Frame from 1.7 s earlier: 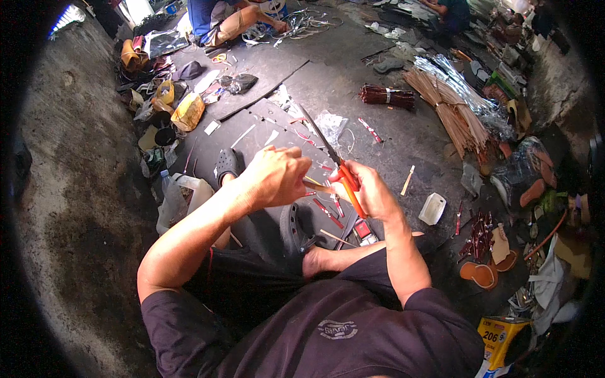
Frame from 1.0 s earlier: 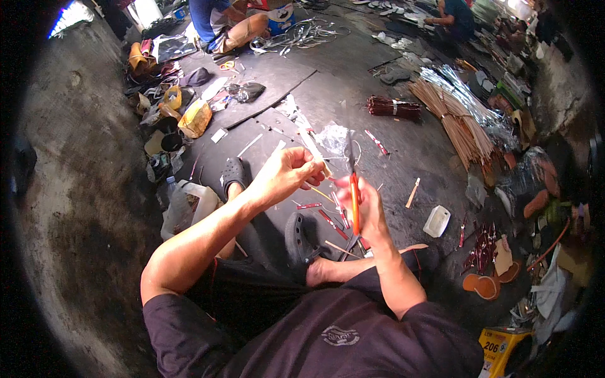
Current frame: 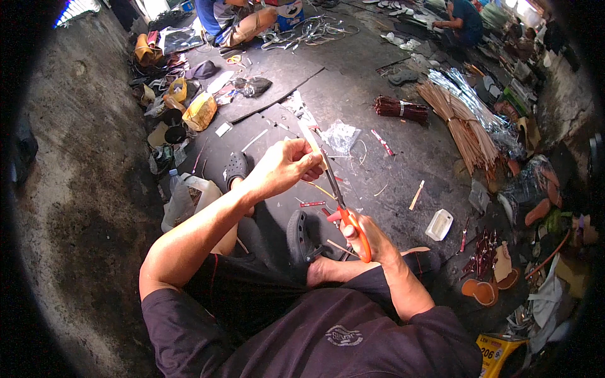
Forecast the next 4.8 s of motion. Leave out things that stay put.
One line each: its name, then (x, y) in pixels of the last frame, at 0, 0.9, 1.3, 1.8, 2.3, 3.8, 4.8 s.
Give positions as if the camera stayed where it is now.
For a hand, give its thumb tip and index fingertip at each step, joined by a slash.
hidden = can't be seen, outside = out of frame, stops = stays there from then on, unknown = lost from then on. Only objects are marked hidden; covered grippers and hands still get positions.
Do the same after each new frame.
orange-handled scissors: (342, 206) (344, 208) (344, 210) (344, 210) (346, 211) (410, 212) (410, 212)
red strip with tan backing: (311, 142) (316, 148) (317, 152) (322, 158) hidden (297, 165) (297, 165)
thin red sliver of strip: hidden hidden hidden hidden (323, 169) (352, 210) (388, 198)
left hand: (321, 154)/(318, 164) (326, 162)/(324, 171) (321, 154)/(321, 163) (324, 159)/(324, 171) (323, 155)/(321, 164) (352, 202)/(347, 204) (341, 190)/(334, 190)
right hand: (340, 234)/(344, 229) (343, 230)/(339, 225) (338, 233)/(341, 228) (336, 231)/(339, 226) (336, 234)/(341, 228) (363, 194)/(356, 193) (393, 202)/(384, 207)

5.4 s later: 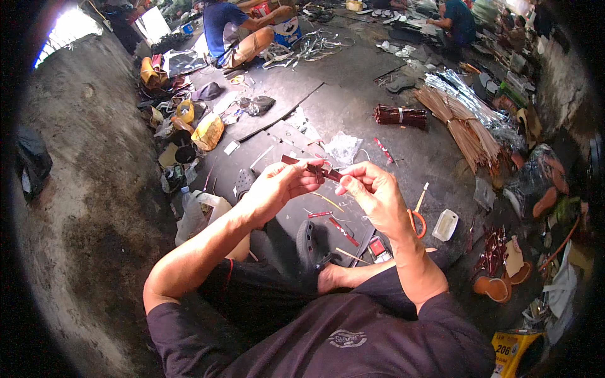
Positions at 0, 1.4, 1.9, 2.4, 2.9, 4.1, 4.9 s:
orange-handled scissors: (410, 215) (410, 215) (410, 215) (410, 215) (410, 215) (410, 215) (377, 208)
dark red buckled strap: (317, 169) (326, 171) (328, 174) (324, 175) (321, 175) (321, 171) (309, 152)
thin red sliver of strip: hidden hidden hidden hidden hidden (386, 195) (352, 188)
left hand: (302, 161)/(319, 161) (314, 167)/(330, 165) (315, 167)/(336, 172) (328, 177)/(335, 172) (324, 173)/(330, 173) (323, 173)/(326, 165) (303, 156)/(307, 147)
right hand: (346, 181)/(344, 181) (351, 188)/(349, 188) (344, 180)/(343, 181) (339, 180)/(339, 181) (345, 187)/(347, 195) (390, 203)/(395, 200) (378, 224)/(381, 216)

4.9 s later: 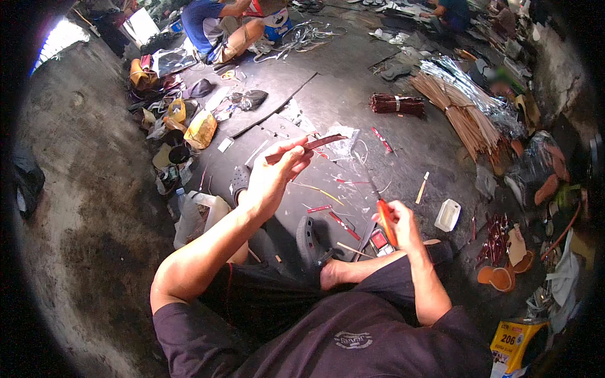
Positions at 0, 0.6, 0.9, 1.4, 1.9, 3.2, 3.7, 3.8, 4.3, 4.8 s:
orange-handled scissors: (381, 203) (358, 195) (363, 189) (352, 189) (380, 193) (406, 216) stops
dark red buckled strap: (306, 146) (307, 144) (307, 145) (309, 149) (307, 150) (338, 171) (360, 166) (358, 165) (355, 164) (360, 155)
left hand: (300, 150)/(304, 140) (300, 148)/(305, 138) (301, 148)/(305, 138) (310, 154)/(308, 140) (306, 155)/(306, 146) (341, 177)/(339, 167) (326, 161)/(332, 157) (323, 161)/(329, 156) (328, 172)/(339, 173) (329, 168)/(338, 172)
right hand: (381, 217)/(383, 209) (347, 224)/(372, 192) (355, 213)/(374, 188) (346, 217)/(368, 188) (379, 205)/(384, 201) (353, 179)/(349, 177) (378, 176)/(377, 163) (383, 173)/(381, 161) (386, 174)/(375, 166) (376, 178)/(362, 172)

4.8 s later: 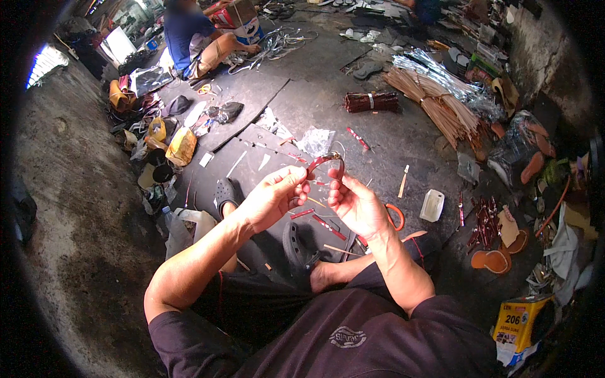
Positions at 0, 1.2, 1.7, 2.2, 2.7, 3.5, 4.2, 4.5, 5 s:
dark red buckled strap: (460, 209) (459, 208) (431, 181) (407, 167) (407, 172) stops
dark red buckled strap: (358, 138) (358, 138) (358, 138) (358, 138) (359, 137) (321, 177) (319, 165) (283, 167) (283, 174)
left hand: (300, 173)/(311, 176) (295, 196)/(294, 195) (318, 212)/(317, 207) (314, 228)/(315, 217) (284, 220)/(287, 210) (288, 172)/(292, 170) (290, 150)/(309, 162) (279, 154)/(291, 152) (274, 163)/(286, 158)
right hand: (349, 178)/(334, 173) (458, 220)/(465, 217) (448, 200)/(451, 193) (410, 174)/(413, 169) (366, 146)/(370, 143) (356, 180)/(356, 173) (348, 181)/(345, 171) (359, 170)/(356, 166) (348, 189)/(352, 188)

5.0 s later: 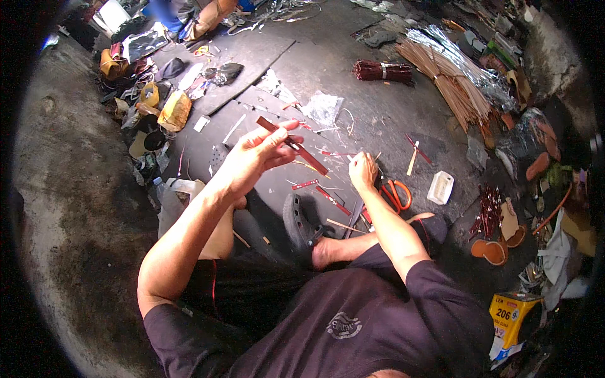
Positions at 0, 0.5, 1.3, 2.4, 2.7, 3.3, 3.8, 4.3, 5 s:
orange-handled scissors: (389, 187) (389, 187) (389, 187) (389, 187) (389, 187) (389, 187) (386, 181) (357, 162) (344, 158)
dark red buckled strap: (292, 145) (309, 147) (313, 149) (311, 152) (311, 151) (301, 154) (298, 128) (298, 116) (295, 117)
thin red sliver of strip: (338, 154) (354, 154) hidden hidden hidden (343, 156) (339, 154) stops
left hand: (281, 131)/(294, 126) (293, 137)/(309, 132) (301, 139)/(326, 145) (316, 151)/(322, 146) (314, 150)/(322, 146) (313, 150)/(311, 138) (294, 127)/(299, 116) (294, 117)/(294, 108) (295, 118)/(295, 108)
right hand: (352, 161)/(357, 160) (370, 151)/(367, 147) (337, 157)/(332, 160) (340, 162)/(339, 167) (338, 164)/(338, 167) (359, 164)/(357, 164) (385, 195)/(391, 186) (341, 192)/(363, 162) (329, 190)/(357, 156)

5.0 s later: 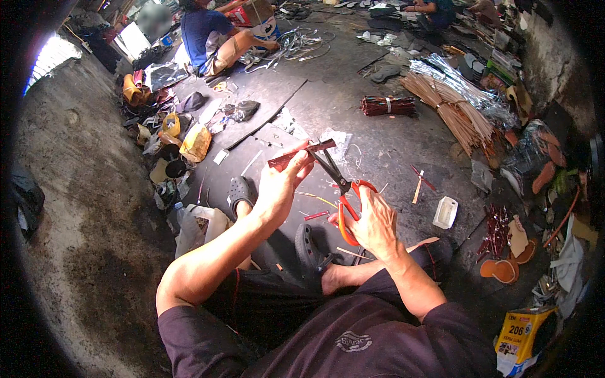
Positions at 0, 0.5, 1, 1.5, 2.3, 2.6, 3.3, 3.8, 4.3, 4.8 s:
orange-handled scissors: (346, 187) (347, 190) (402, 221) stops
dark red buckled strap: (423, 179) (423, 179) (423, 179) (423, 179) (423, 179) (423, 179) (423, 179) (420, 174) (341, 185) (340, 184)
dark red buckled strap: (302, 152) (306, 153) (327, 172) (332, 178) (350, 180) (358, 177) hidden hidden hidden hidden
left hand: (303, 153)/(305, 144) (309, 154)/(306, 147) (328, 174)/(328, 169) (338, 185)/(336, 181) (314, 168)/(321, 166) (323, 178)/(331, 176) (309, 190)/(314, 189) (328, 210)/(328, 203) (328, 174)/(331, 176) (325, 174)/(329, 175)
right hand: (335, 217)/(360, 186) (349, 211)/(361, 195) (384, 199)/(387, 189) (345, 190)/(344, 192) (389, 184)/(379, 182) (373, 191)/(364, 185) (488, 217)/(493, 218) (418, 177)/(420, 176) (362, 199)/(357, 197) (347, 196)/(355, 176)

